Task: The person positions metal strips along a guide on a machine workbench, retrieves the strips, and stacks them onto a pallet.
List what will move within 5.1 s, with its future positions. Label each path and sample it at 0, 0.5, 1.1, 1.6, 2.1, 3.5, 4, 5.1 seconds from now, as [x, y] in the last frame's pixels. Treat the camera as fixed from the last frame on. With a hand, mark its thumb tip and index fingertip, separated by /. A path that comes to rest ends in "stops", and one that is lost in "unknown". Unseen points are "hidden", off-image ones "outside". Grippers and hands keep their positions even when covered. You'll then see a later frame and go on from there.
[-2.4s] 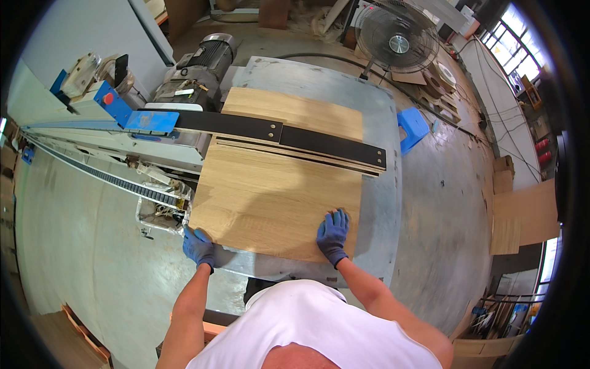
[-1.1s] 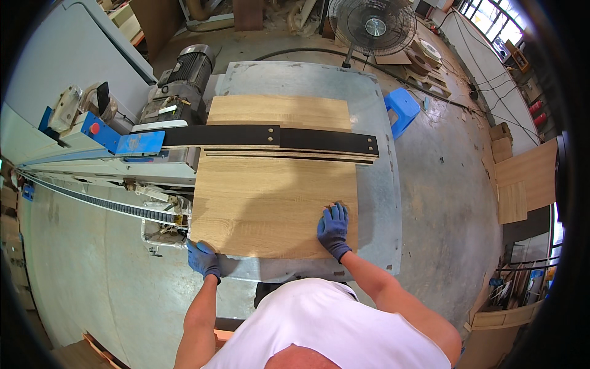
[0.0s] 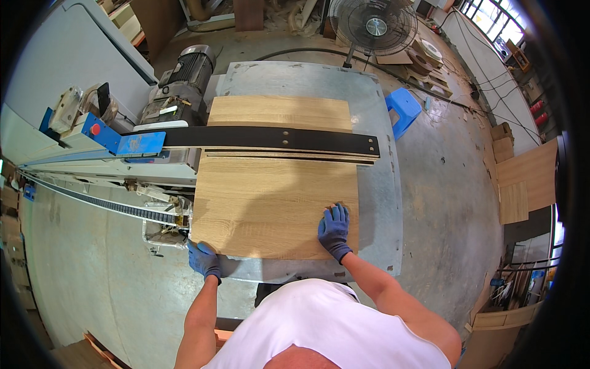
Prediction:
stack of black strips: [297, 146] [297, 146] [297, 146] [297, 146] [297, 146] [251, 144] [250, 150] [316, 237]
black strip with holes: [223, 137] [223, 137] [223, 137] [353, 146] [313, 136] [280, 136] hidden hidden
left hand: [200, 243]/[189, 240] [201, 243]/[189, 240] [203, 243]/[190, 241] [204, 243]/[195, 242] [205, 247]/[191, 243] [207, 248]/[193, 243] [208, 248]/[194, 243] [204, 265]/[221, 267]
right hand: [324, 220]/[327, 210] [324, 221]/[327, 210] [326, 218]/[329, 209] [345, 160]/[340, 133] [316, 152]/[304, 127] [286, 146]/[276, 124] [276, 147]/[274, 144] [392, 166]/[390, 166]

